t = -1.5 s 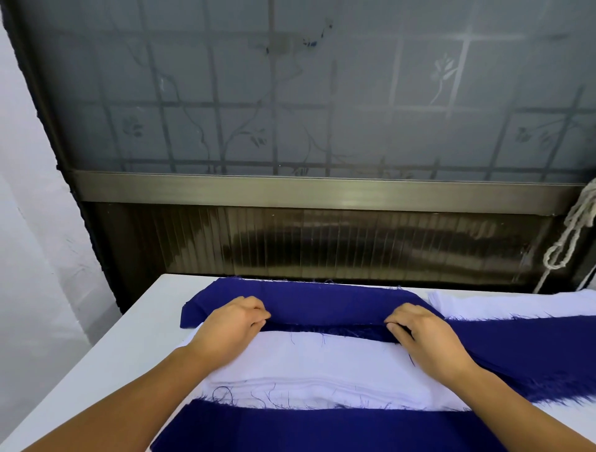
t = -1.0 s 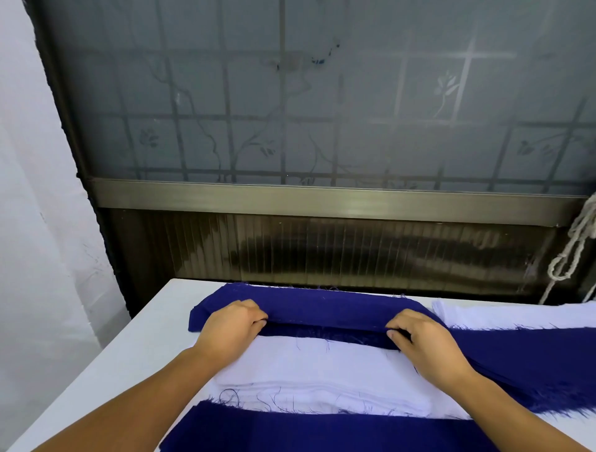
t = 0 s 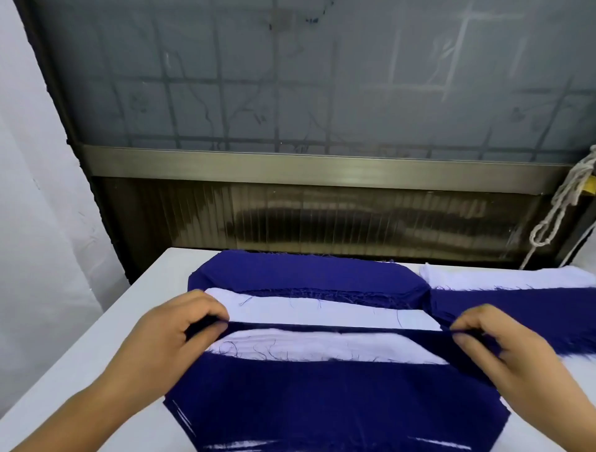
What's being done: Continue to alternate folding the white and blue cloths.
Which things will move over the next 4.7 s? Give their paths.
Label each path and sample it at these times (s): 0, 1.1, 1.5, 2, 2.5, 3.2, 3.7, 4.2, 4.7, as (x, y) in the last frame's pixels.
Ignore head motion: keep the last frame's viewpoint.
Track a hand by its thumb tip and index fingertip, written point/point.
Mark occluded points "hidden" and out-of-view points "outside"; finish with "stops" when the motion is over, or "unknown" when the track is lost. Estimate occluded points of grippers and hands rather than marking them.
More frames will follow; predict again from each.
dark blue cloth piece: (335, 329) (331, 400) (332, 401) (328, 395) (328, 395) (328, 395) (328, 395) hidden hidden
white cloth piece: (321, 314) (321, 314) (321, 314) (321, 314) (321, 317) (325, 323) (334, 344) (336, 397) (331, 398)
left hand: (223, 322)/(229, 323) (178, 387)/(214, 373) (237, 402)/(236, 407) (271, 341)/(273, 312) (258, 337)/(266, 335) (251, 336)/(256, 340) (235, 330)/(241, 335) (222, 414)/(239, 418) (262, 338)/(265, 315)
right hand: (453, 334)/(452, 336) (475, 420)/(458, 422) (444, 408)/(455, 421) (382, 352)/(372, 326) (391, 352)/(385, 343) (417, 353)/(406, 350) (448, 344)/(437, 348) (463, 409)/(446, 417) (398, 358)/(393, 338)

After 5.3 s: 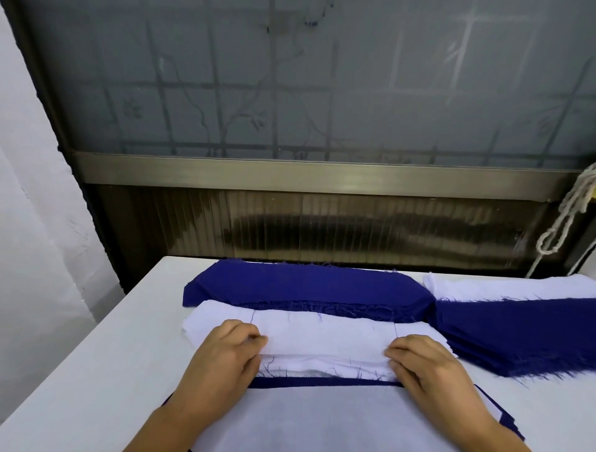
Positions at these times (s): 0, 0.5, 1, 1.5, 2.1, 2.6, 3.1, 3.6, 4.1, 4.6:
white cloth piece: (319, 336) (320, 341) (331, 393) (342, 367) (338, 420) (337, 420) (338, 423) (338, 424) (331, 424) (331, 424)
left hand: (257, 356)/(267, 347) (251, 376)/(260, 364) (234, 373)/(242, 372) (233, 349)/(238, 358) (234, 428)/(240, 427) (242, 423)/(239, 409) (253, 451)/(254, 414) (243, 437)/(254, 433) (258, 333)/(263, 317) (263, 306)/(272, 289)
right hand: (391, 362)/(387, 359) (401, 372)/(397, 371) (440, 392)/(432, 391) (455, 352)/(449, 358) (451, 448)/(445, 441) (439, 443)/(447, 448) outside/(434, 436) (437, 450)/(433, 450) (396, 352)/(394, 349) (384, 311)/(375, 299)

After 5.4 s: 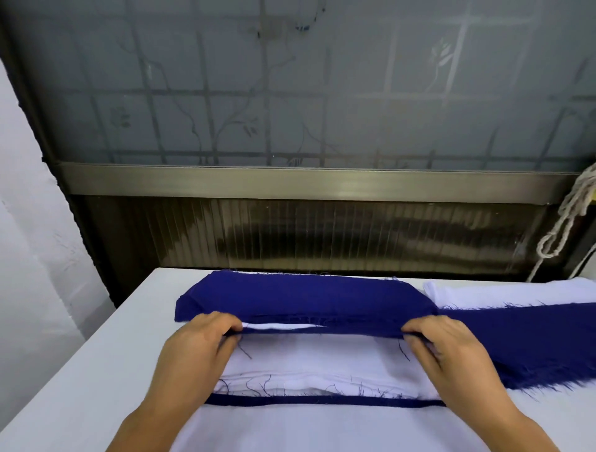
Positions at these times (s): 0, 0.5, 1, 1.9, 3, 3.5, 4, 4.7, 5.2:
dark blue cloth piece: (321, 326) (334, 405) (333, 427) (340, 436) (338, 433) (331, 440) stops
dark blue cloth piece: (307, 294) (307, 294) (307, 294) (307, 294) (307, 294) (307, 294) (307, 294) (309, 299) (333, 379)
left hand: (235, 347)/(240, 338) (229, 377)/(234, 383) outside outside outside (253, 315)/(253, 291) (249, 323)/(255, 304) (238, 327)/(245, 317) (229, 370)/(235, 367)
right hand: (411, 347)/(404, 338) (444, 390)/(441, 396) outside/(453, 436) outside/(495, 429) outside (387, 322)/(382, 296) (390, 324)/(382, 317) (390, 330)/(386, 326) (440, 387)/(432, 387)

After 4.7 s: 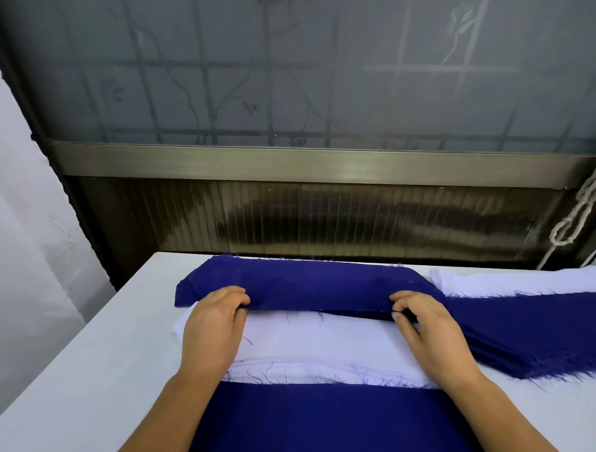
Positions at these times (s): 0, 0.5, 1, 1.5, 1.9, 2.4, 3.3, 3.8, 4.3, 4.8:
dark blue cloth piece: (312, 286) (339, 374) (351, 417) outside outside outside outside stops
white cloth piece: (319, 338) (319, 338) (319, 338) (319, 338) (319, 338) (319, 338) (319, 338) (325, 341) (329, 346) (337, 445)
left hand: (239, 313)/(246, 303) (230, 359)/(235, 356) (222, 367)/(229, 360) outside/(235, 439) outside/(221, 444) outside (264, 361)/(268, 328) (248, 371)/(260, 362) (246, 372)/(255, 371) (232, 411)/(238, 413)
right hand: (396, 318)/(392, 314) (449, 379)/(441, 378) (472, 375)/(468, 375) (476, 432)/(466, 435) outside outside/(466, 447) (396, 374)/(385, 347) (408, 382)/(404, 375) (428, 388)/(418, 384) (457, 417)/(459, 427)

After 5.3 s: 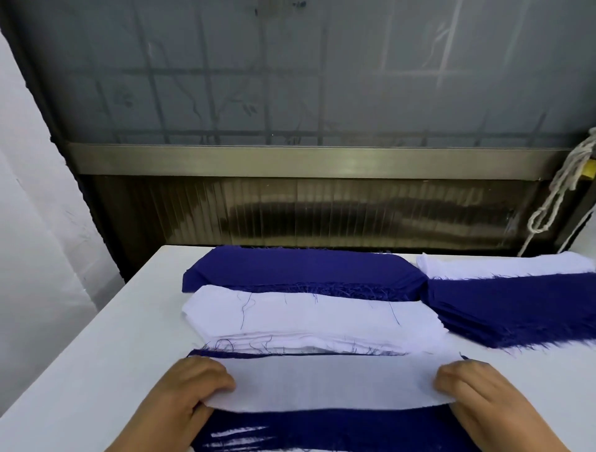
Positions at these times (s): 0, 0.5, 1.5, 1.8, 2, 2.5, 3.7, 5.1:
white cloth piece: (313, 316) (313, 316) (313, 316) (313, 316) (314, 315) (316, 320) (329, 380) (323, 388)
left hand: (222, 385)/(236, 389) (232, 394)/(236, 401) (254, 330)/(254, 304) (257, 336)/(259, 309) (248, 348)/(256, 324) (239, 348)/(254, 339) (218, 392)/(225, 394) (241, 431)/(233, 407)
right hand: (453, 376)/(432, 379) (468, 403)/(453, 404) (387, 348)/(380, 327) (379, 347)/(370, 322) (387, 353)/(377, 338) (400, 355)/(388, 351) (444, 376)/(427, 379) (419, 443)/(418, 419)

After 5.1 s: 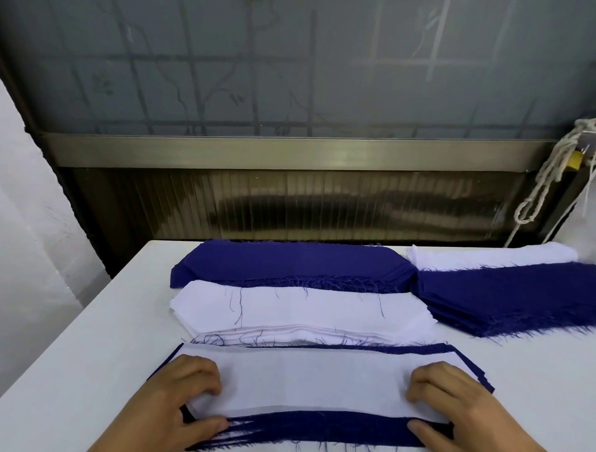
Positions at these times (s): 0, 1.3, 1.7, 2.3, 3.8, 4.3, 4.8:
white cloth piece: (315, 380) (318, 397) (318, 397) (318, 397) (318, 397) (318, 397) hidden
dark blue cloth piece: (294, 260) (294, 260) (294, 260) (299, 265) (321, 373) (318, 374) (320, 381)
left hand: (232, 426)/(223, 402) (254, 281)/(255, 259) (252, 282)/(254, 259) (244, 294)/(251, 288) (218, 393)/(232, 381) (213, 387)/(223, 381) (233, 393)/(231, 399)
right hand: (409, 432)/(408, 408) (366, 281)/(361, 258) (372, 284)/(367, 279) (370, 292)/(366, 287) (442, 399)/(418, 382) (436, 388)/(425, 385) (426, 390)/(425, 397)

